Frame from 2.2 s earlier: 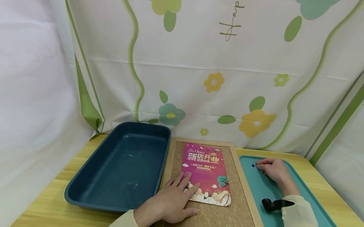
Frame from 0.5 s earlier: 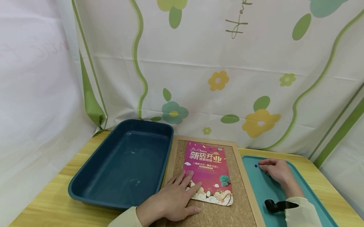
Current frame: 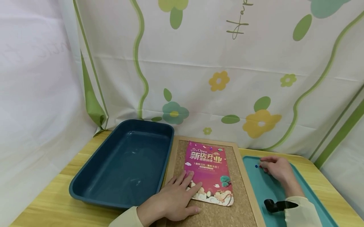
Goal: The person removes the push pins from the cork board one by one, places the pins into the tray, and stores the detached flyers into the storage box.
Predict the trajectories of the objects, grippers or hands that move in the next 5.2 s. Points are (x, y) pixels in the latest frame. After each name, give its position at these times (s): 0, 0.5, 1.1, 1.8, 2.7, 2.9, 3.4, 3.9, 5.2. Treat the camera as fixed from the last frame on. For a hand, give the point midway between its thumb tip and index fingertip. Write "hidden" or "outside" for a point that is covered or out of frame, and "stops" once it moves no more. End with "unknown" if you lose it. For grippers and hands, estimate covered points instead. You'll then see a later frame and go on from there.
right hand: (263, 162) (253, 156) (227, 148) (212, 145) (210, 149) stops

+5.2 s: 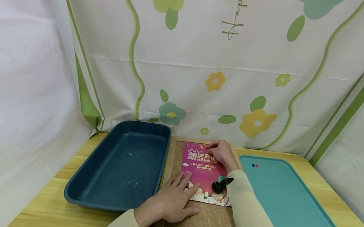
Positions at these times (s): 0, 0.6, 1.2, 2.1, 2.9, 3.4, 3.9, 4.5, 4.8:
dark brown push pin: (206, 148) (207, 148) (206, 148) (207, 149) (207, 148) (207, 148) (207, 148) (210, 149) (215, 149)
right hand: (207, 150) (207, 150) (207, 150) (208, 150) (207, 150) (208, 150) (208, 151) (211, 151) (216, 151)

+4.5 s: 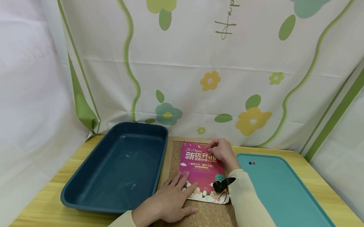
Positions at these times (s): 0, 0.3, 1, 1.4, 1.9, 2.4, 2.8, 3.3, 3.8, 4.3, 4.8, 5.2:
dark brown push pin: (207, 148) (212, 148) (240, 154) (255, 160) stops
right hand: (208, 150) (213, 150) (243, 157) (257, 162) (259, 164) (259, 164) (260, 163) (261, 162) (250, 152) (233, 147) (223, 147) (216, 148)

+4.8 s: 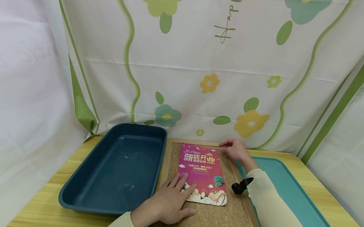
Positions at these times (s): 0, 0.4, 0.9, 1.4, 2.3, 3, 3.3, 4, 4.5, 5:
right hand: (221, 149) (214, 150) (213, 151) stops

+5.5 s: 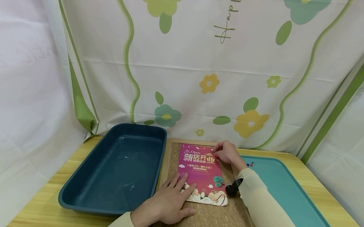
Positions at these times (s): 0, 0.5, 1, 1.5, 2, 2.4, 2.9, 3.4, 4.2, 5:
green push pin: (213, 152) (215, 154) (227, 152) (242, 159) (248, 167) stops
right hand: (214, 154) (216, 157) (229, 155) (243, 161) (250, 169) (251, 170) (246, 162) (230, 153) (217, 149) (218, 151)

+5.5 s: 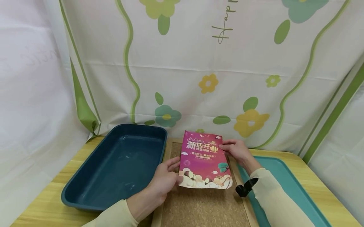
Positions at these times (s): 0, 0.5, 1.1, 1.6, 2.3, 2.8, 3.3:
pink promotional flyer: (204, 159) (196, 153) (180, 147) (162, 149) (140, 154) (133, 160) (130, 161)
left hand: (181, 169) (172, 163) (154, 157) (135, 157) (113, 160) (107, 164) (105, 170)
right hand: (221, 145) (215, 137) (200, 133) (185, 135) (165, 137) (155, 139) (154, 141)

